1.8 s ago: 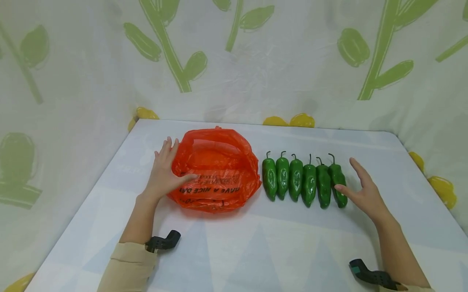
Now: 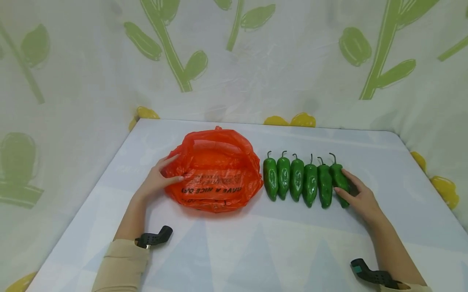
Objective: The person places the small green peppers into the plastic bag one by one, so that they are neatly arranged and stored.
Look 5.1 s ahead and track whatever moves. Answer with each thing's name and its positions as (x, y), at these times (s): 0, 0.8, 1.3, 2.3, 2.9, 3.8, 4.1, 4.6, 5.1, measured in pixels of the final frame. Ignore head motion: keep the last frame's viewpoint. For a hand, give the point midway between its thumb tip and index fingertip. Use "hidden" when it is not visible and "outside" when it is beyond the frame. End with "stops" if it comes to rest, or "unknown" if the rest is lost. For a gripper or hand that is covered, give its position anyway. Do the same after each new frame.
small green pepper: (341, 182) (346, 178) (348, 176) (335, 167) (324, 162) (301, 155) (288, 155) (263, 157) (240, 159)
right hand: (340, 179) (347, 176) (350, 175) (337, 166) (324, 162) (301, 155) (289, 156) (264, 158) (240, 160)

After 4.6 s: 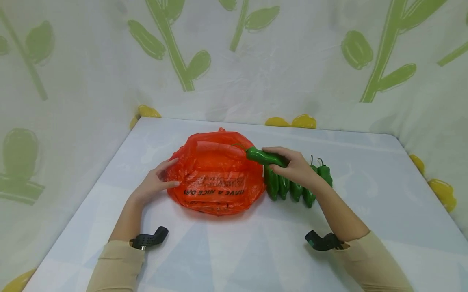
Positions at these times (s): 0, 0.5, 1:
small green pepper: (265, 158) (242, 160) (229, 158)
right hand: (266, 159) (242, 160) (227, 158)

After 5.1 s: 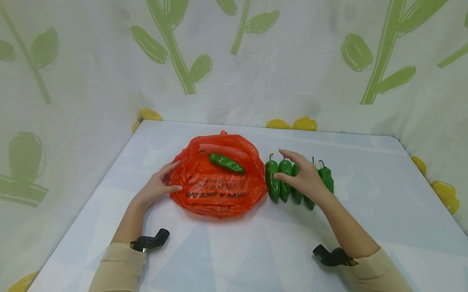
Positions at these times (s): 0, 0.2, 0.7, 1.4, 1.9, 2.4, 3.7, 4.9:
small green pepper: (328, 182) (328, 182) (328, 182) (328, 182) (328, 182) (329, 184) (335, 171) (295, 161)
right hand: (276, 165) (286, 165) (304, 169) (323, 172) (324, 176) (328, 175) (333, 170) (293, 160)

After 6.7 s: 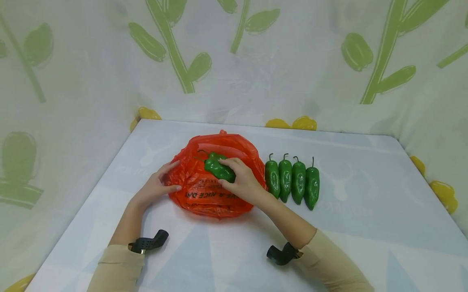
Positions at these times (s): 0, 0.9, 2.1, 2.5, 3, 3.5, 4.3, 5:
right hand: (216, 172) (219, 174) (223, 168) (226, 168) (229, 169) (239, 173) (278, 171) (303, 170)

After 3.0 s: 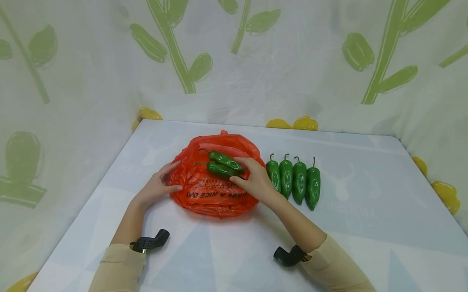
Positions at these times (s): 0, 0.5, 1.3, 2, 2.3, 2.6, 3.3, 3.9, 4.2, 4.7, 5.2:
small green pepper: (313, 187) (313, 187) (313, 187) (313, 187) (313, 187) (313, 187) (314, 187) (323, 184) (324, 183) (324, 180) (322, 177)
right hand: (230, 169) (240, 173) (278, 171) (304, 170) (306, 172) (307, 176) (308, 182) (316, 177) (320, 175) (321, 171) (318, 166)

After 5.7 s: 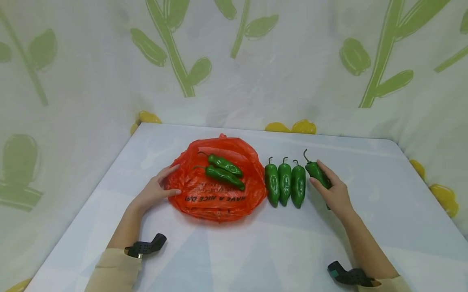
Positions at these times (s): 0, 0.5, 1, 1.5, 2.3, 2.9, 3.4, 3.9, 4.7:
small green pepper: (320, 178) (314, 176) (303, 178) (291, 178) (271, 174) (254, 171) (233, 174) (218, 181) (215, 186)
right hand: (314, 169) (308, 170) (296, 174) (285, 174) (263, 172) (245, 169) (224, 175) (208, 182) (208, 187)

